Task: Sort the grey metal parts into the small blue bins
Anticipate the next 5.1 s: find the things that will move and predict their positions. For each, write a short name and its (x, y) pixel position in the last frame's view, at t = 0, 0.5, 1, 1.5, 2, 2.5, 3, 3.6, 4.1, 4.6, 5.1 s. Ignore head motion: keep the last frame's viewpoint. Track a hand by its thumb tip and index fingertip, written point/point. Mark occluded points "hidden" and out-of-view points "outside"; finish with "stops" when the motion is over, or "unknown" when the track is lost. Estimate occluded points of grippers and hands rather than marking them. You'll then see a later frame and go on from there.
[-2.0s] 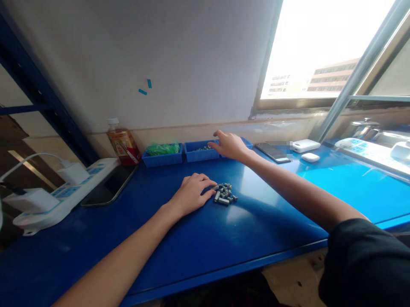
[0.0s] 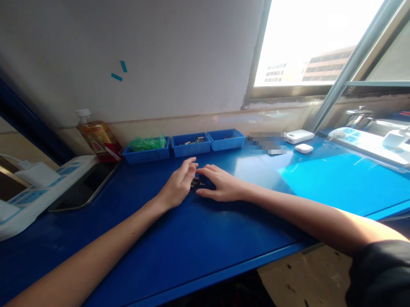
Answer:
left hand: (196, 167)/(197, 159) (193, 174)/(195, 174) (185, 183)/(189, 180) (194, 171)/(198, 175) (190, 179)/(194, 178) (191, 167)/(186, 166) (194, 187)/(194, 188) (201, 185)/(201, 178) (195, 168)/(189, 164) (205, 190)/(205, 189) (198, 166)/(193, 161)
right hand: (197, 193)/(195, 177) (203, 177)/(196, 177) (202, 179)/(198, 180) (196, 176)/(192, 175) (218, 144)/(218, 137) (191, 175)/(186, 169) (216, 151)/(216, 143) (209, 142)/(210, 136) (195, 176)/(190, 171) (216, 146)/(214, 140) (200, 161)/(199, 160)

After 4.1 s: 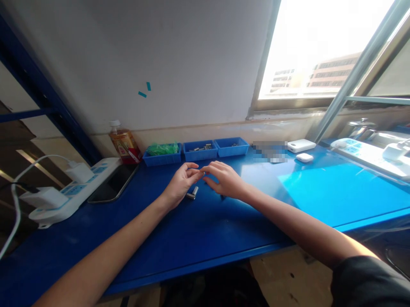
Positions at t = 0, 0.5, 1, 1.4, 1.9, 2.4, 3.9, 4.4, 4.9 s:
left hand: (205, 172)/(199, 168) (212, 191)/(212, 190) (207, 171)/(203, 166) (203, 179)/(204, 180) (203, 178)/(204, 176) (212, 175)/(210, 179) (207, 189)/(211, 187) (207, 180)/(204, 182) (214, 196)/(215, 191)
right hand: (204, 179)/(200, 175) (222, 153)/(221, 148) (209, 166)/(208, 165) (214, 170)/(214, 163) (211, 159)/(209, 156) (212, 181)/(208, 176) (218, 191)/(215, 192) (213, 171)/(210, 164) (225, 149)/(225, 141)

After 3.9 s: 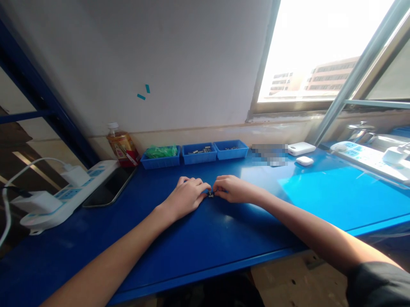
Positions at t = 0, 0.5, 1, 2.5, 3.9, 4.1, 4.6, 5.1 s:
small blue plastic bin: (199, 153) (199, 153) (199, 153) (199, 153) (197, 152) (198, 154) (197, 175) (195, 168)
small blue plastic bin: (231, 149) (231, 149) (231, 149) (231, 149) (232, 152) (238, 154) (242, 155) (233, 160)
left hand: (206, 193)/(210, 191) (206, 184)/(203, 185) (213, 201)/(214, 195) (191, 184)/(192, 185) (211, 162)/(206, 150) (216, 161)/(207, 155) (192, 175)/(179, 164) (189, 179)/(183, 178)
right hand: (217, 195)/(214, 196) (212, 174)/(209, 167) (225, 152)/(225, 143) (195, 179)/(192, 178) (230, 151)/(234, 161) (244, 154)/(246, 161) (253, 158)/(249, 162) (248, 158)/(242, 157)

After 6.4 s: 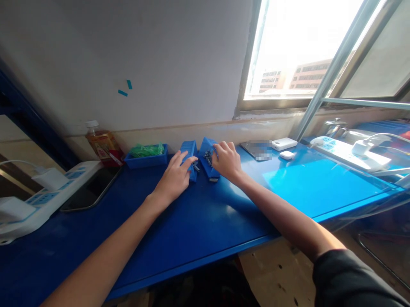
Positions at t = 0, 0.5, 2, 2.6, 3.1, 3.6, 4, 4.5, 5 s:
small blue plastic bin: (190, 160) (188, 159) (183, 163) (188, 144) (192, 147) (189, 147) (184, 147) (187, 147) (187, 147)
small blue plastic bin: (210, 159) (211, 158) (216, 157) (215, 152) (228, 145) (218, 146) (215, 146) (218, 145) (218, 145)
left hand: (188, 170)/(197, 159) (195, 175)/(181, 152) (179, 181)/(178, 158) (180, 150)/(176, 132) (175, 146)/(177, 143) (190, 151)/(186, 147) (189, 155)/(192, 150) (163, 147)/(151, 141) (161, 152)/(149, 145)
right hand: (215, 151)/(213, 147) (215, 155)/(211, 150) (222, 161)/(222, 149) (227, 158)/(220, 141) (239, 139)/(241, 136) (228, 139)/(227, 139) (225, 137)/(230, 138) (218, 152)/(222, 145) (204, 168)/(204, 157)

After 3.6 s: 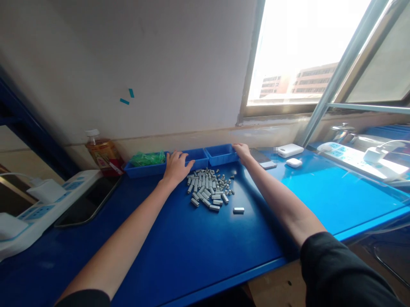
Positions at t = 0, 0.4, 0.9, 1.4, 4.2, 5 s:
bunch of green plastic packets: (148, 159) (148, 159) (151, 160) (151, 159) (172, 169) (169, 190)
left hand: (192, 160)/(189, 155) (192, 164)/(195, 158) (165, 155)/(152, 150) (163, 160)/(151, 153) (176, 163)/(177, 162) (167, 161)/(157, 167)
right hand: (232, 146)/(231, 146) (229, 145)/(233, 145) (222, 162)/(226, 154) (208, 180)/(207, 167) (212, 181)/(211, 174) (210, 187)/(209, 179)

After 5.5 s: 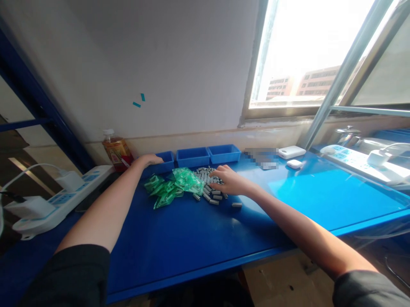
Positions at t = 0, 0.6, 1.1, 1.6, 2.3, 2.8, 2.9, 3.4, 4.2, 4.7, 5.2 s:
left hand: (168, 165)/(163, 164) (176, 176)/(180, 174) (180, 186)/(181, 181) (171, 175)/(171, 191) (179, 186)/(181, 183) (177, 184)/(176, 183) (180, 188)/(182, 187) (173, 176)/(176, 182) (168, 170)/(167, 163) (162, 165)/(163, 161) (155, 186)/(150, 171)
right hand: (211, 185)/(209, 177) (208, 181)/(207, 175) (191, 178)/(189, 165) (186, 179)/(180, 180) (185, 174)/(186, 181) (184, 180)/(185, 183) (187, 175)/(186, 186) (189, 186)/(178, 180) (203, 170)/(201, 163) (212, 161)/(213, 157) (196, 180)/(196, 172)

